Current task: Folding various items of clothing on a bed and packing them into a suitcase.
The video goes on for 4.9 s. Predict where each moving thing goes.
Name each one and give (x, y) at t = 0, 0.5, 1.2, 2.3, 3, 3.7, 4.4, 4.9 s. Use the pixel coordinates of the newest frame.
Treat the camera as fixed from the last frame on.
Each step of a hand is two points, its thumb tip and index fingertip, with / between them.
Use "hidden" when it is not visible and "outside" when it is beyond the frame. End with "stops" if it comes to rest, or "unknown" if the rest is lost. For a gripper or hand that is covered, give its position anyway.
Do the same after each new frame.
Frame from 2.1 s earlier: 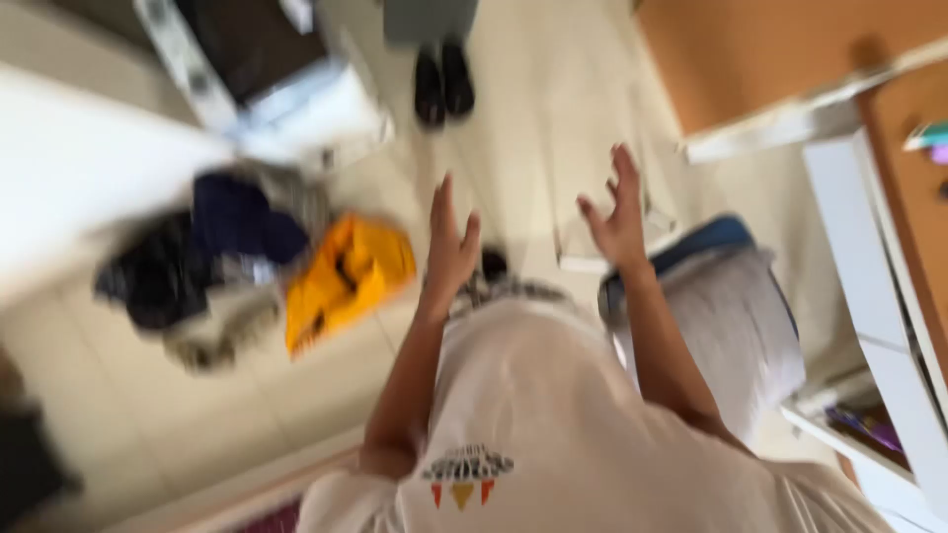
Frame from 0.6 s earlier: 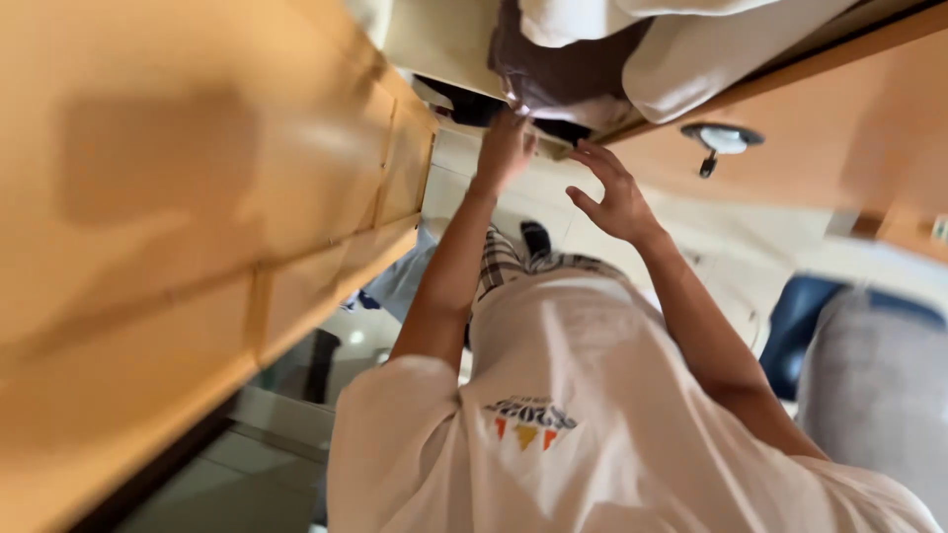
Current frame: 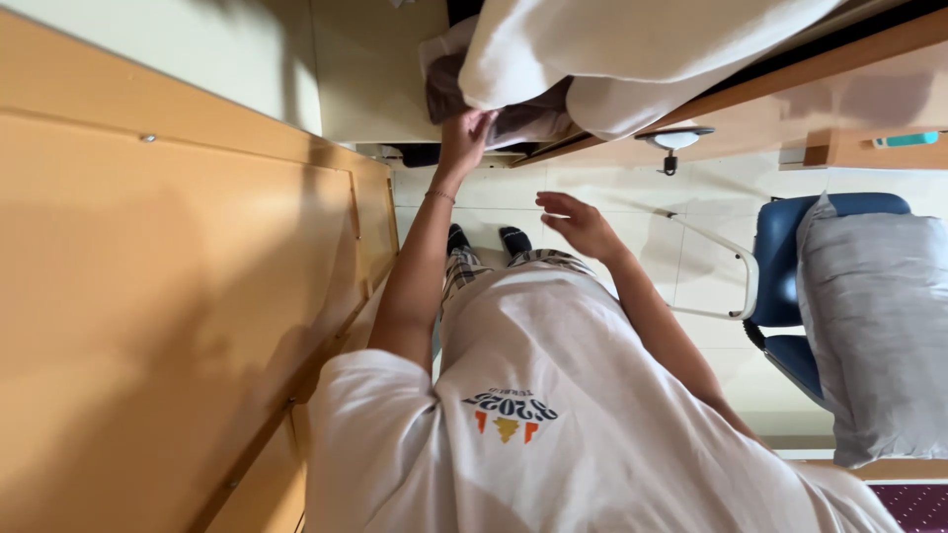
taupe grey pants: (496, 107) (512, 219) (479, 318) outside outside outside outside outside
left hand: (492, 115)/(491, 122) (523, 294)/(533, 291) (501, 314)/(485, 297) outside outside outside outside outside
right hand: (544, 216)/(540, 193) (490, 191)/(484, 193) (553, 315)/(518, 310) outside outside outside outside outside

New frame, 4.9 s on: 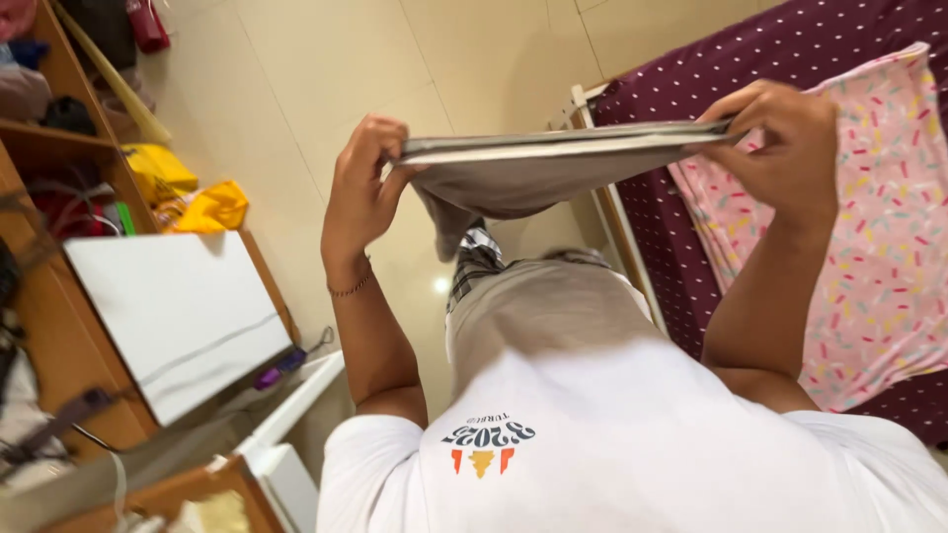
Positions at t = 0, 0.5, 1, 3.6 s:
taupe grey pants: (541, 170) outside outside outside
left hand: (424, 157)/(392, 148) outside outside unknown
right hand: (687, 140)/(734, 142) outside outside outside

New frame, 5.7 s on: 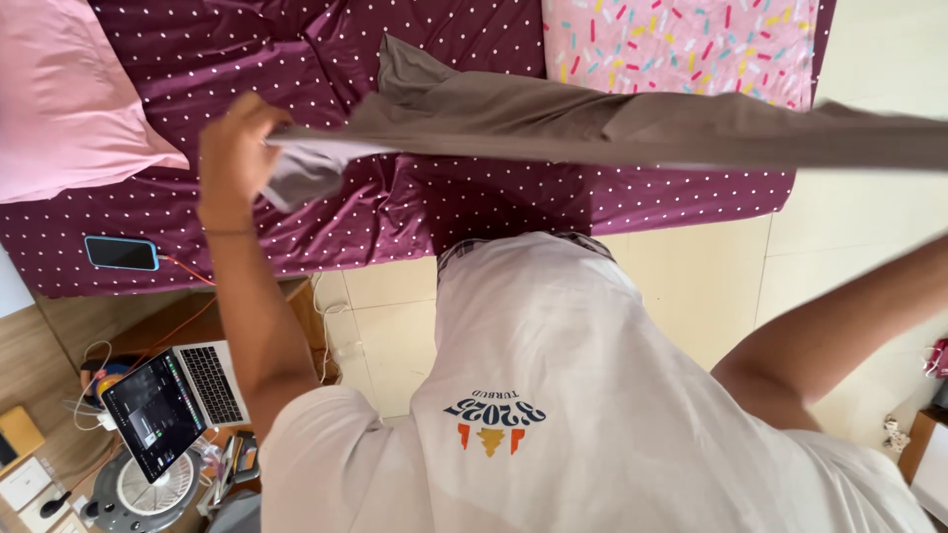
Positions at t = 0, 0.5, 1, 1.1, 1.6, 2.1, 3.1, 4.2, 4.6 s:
taupe grey pants: (578, 126) (528, 57) outside (462, 2) (484, 110) (487, 141) (471, 155) (475, 161) (477, 163)

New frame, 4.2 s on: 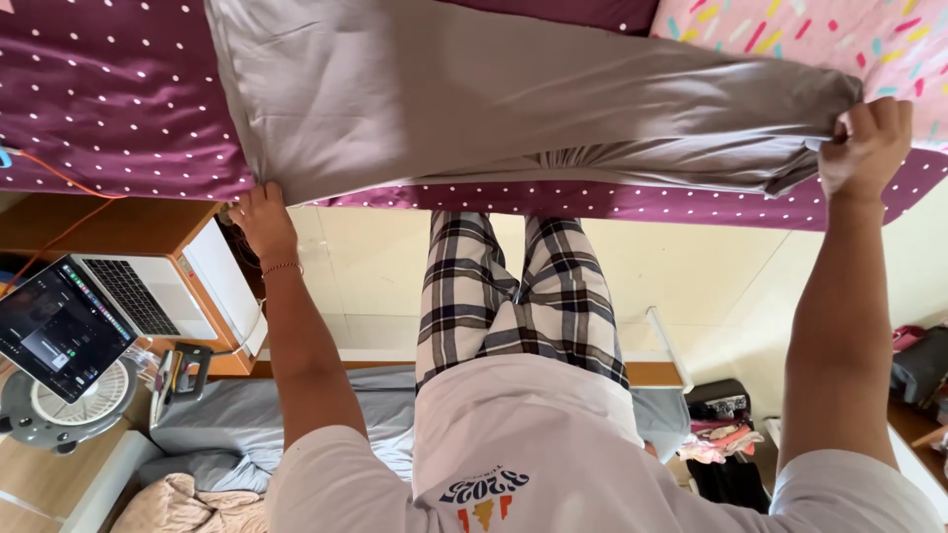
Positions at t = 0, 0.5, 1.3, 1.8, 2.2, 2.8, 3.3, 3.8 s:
taupe grey pants: (511, 96) (513, 99) (527, 97) (528, 98) (439, 102) (368, 117) (371, 116) (377, 120)
left hand: (273, 198)/(274, 191) (287, 184)/(265, 186) (451, 93)/(412, 62) (495, 93)/(470, 53) (477, 123)/(465, 77) (241, 95)/(246, 80) (242, 95)/(204, 65) (343, 99)/(316, 51)
right hand: (854, 142)/(850, 143) (810, 160)/(805, 144) (827, 126)/(805, 141) (802, 134)/(812, 113) (549, 121)/(573, 98) (245, 165)/(243, 111) (498, 119)/(525, 102) (383, 117)/(391, 63)

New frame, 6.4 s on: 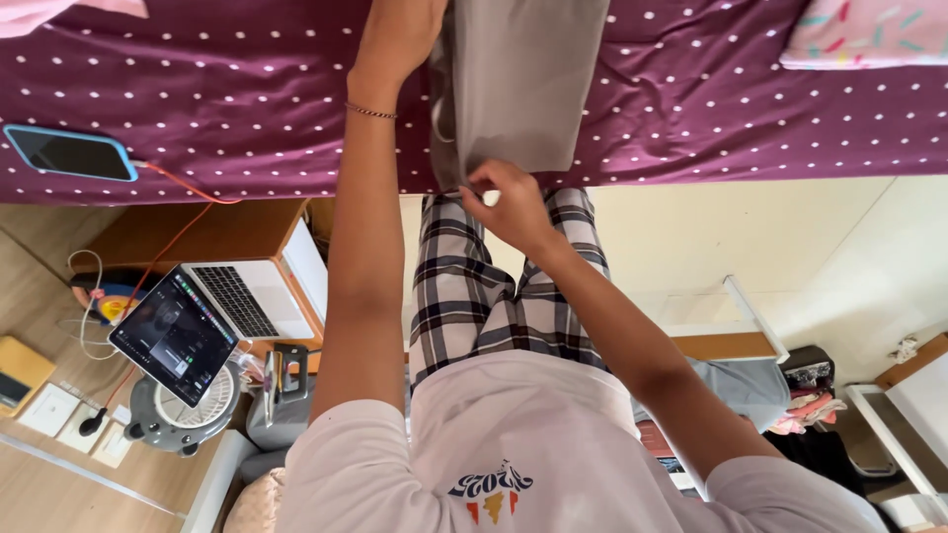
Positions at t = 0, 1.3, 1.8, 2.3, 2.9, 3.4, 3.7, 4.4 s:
taupe grey pants: (518, 89) (508, 66) (512, 58) (515, 66) (517, 69) (580, 165) (624, 279) (643, 488)
right hand: (464, 190)/(476, 182) (512, 17)/outside (521, 92)/(544, 34) (577, 112)/(608, 81) (569, 50)/(563, 20) (670, 187)/(659, 113) (690, 300)/(636, 241) (612, 503)/(643, 476)

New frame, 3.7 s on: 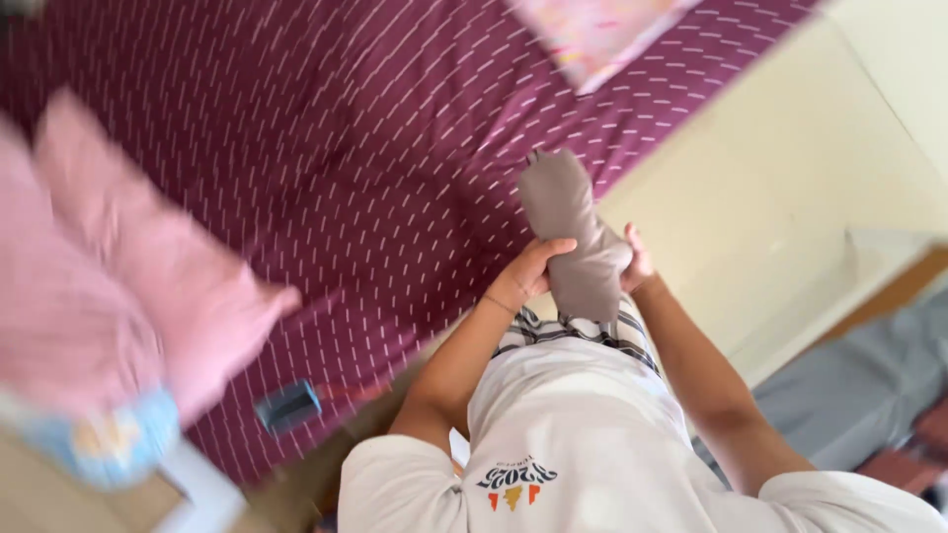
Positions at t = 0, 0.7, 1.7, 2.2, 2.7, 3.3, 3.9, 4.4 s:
taupe grey pants: (575, 237) (888, 447) outside outside outside outside outside outside
left hand: (571, 246)/(585, 230) (850, 398)/(827, 406) outside outside outside outside outside outside
right hand: (635, 222)/(586, 225) (825, 463)/(834, 417) outside outside outside outside (941, 413)/outside (935, 419)/outside

